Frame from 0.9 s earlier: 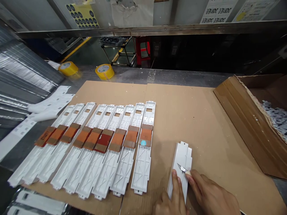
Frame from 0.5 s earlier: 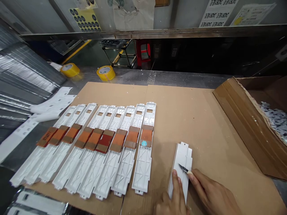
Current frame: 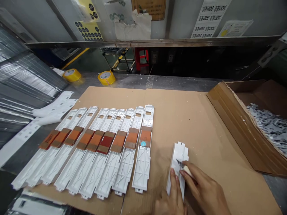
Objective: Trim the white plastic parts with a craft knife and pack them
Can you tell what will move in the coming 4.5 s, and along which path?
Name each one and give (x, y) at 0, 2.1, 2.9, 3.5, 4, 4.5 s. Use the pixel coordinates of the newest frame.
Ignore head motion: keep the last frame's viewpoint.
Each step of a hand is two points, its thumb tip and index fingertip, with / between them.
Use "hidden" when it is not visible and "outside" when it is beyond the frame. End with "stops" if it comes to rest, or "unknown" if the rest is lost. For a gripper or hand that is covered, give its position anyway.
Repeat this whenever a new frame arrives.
long white plastic part: (178, 172) (93, 201) (74, 177) (63, 164) (62, 166) (54, 173)
brown taped block: (86, 139) (86, 139) (86, 139) (93, 137) (86, 129) (33, 194)
left hand: (181, 201)/(175, 177) (79, 196)/(110, 184) unknown

